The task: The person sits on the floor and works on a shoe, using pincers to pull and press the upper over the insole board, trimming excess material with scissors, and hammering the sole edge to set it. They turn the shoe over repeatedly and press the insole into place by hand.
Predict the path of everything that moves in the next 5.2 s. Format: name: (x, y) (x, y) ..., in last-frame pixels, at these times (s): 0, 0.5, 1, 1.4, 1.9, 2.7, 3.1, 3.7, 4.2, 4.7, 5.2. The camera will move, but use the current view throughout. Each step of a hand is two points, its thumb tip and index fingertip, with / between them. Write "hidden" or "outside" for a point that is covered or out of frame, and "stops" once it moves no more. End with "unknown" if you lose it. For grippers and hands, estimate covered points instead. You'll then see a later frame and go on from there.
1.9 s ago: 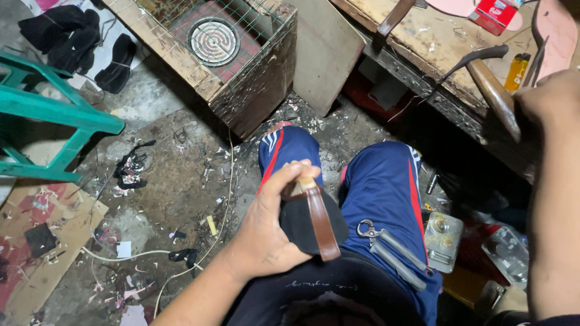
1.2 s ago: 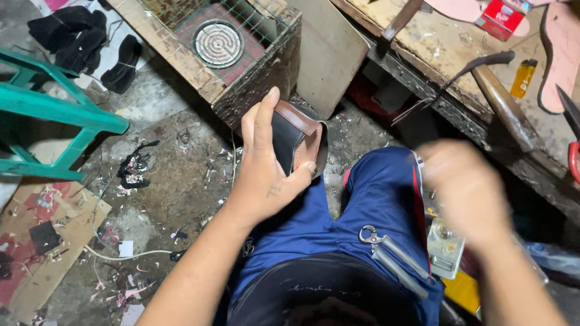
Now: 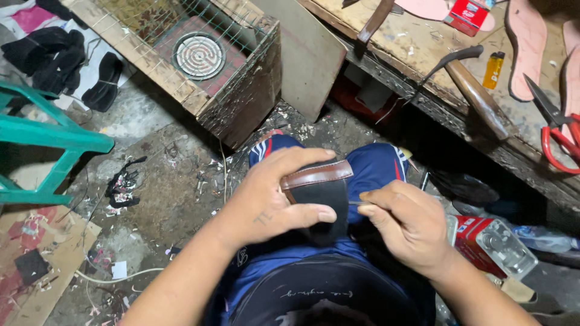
black shoe with brown heel strip: (319, 199) (327, 223) (321, 226) (319, 239) (322, 242) (290, 212) (294, 200) (309, 200) (322, 208) stops
flat steel knife: (358, 203) (370, 217) (358, 215) (358, 223) (352, 228) (415, 130) (518, 75) (507, 92) stops
left hand: (325, 218)/(325, 154) (340, 229)/(346, 181) (332, 230)/(332, 200) (333, 250)/(333, 221) (331, 247)/(337, 222) (260, 186)/(286, 185) (255, 143)/(283, 144) (309, 183)/(295, 138) (311, 194)/(310, 159) (295, 191)/(296, 184) (299, 196)/(296, 194)
right hand: (364, 206)/(369, 198) (373, 216)/(381, 205) (364, 224)/(369, 213) (358, 228)/(359, 216) (360, 229)/(360, 228) (428, 149)/(429, 136) (497, 73)/(504, 60) (338, 195)/(339, 168) (333, 185)/(326, 156) (324, 196)/(317, 157) (323, 201)/(319, 166)

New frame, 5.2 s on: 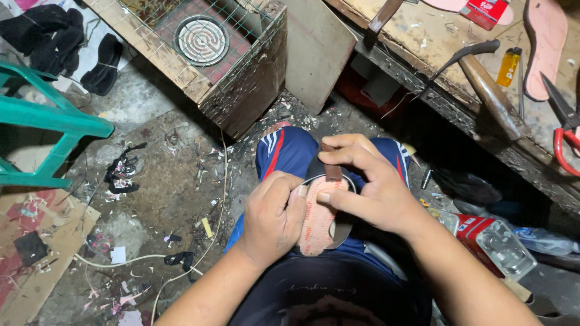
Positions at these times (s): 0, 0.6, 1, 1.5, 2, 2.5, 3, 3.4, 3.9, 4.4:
black shoe with brown heel strip: (324, 201) (310, 184) (318, 197) (330, 161) (343, 178) (350, 174) (317, 111) (351, 98) (373, 163) (377, 164)
grey-handled pincers: (382, 258) (382, 258) (395, 248) (380, 237) (416, 240) (431, 229) (357, 135) (388, 144) (429, 220) (435, 219)
left hand: (303, 190)/(299, 188) (322, 219)/(308, 133) (331, 227)/(313, 150) (332, 186)/(326, 116) (347, 201)/(343, 133) (349, 194)/(348, 130) (325, 134)/(304, 61) (357, 121)/(360, 58) (400, 175)/(420, 148) (402, 181)/(422, 154)
right hand: (327, 196)/(324, 160) (372, 249)/(382, 212) (386, 263)/(395, 244) (362, 253)/(343, 216) (380, 259)/(364, 225) (384, 240)/(380, 223) (324, 155)/(340, 137) (359, 146)/(354, 136) (400, 209)/(385, 197) (400, 211)/(385, 201)

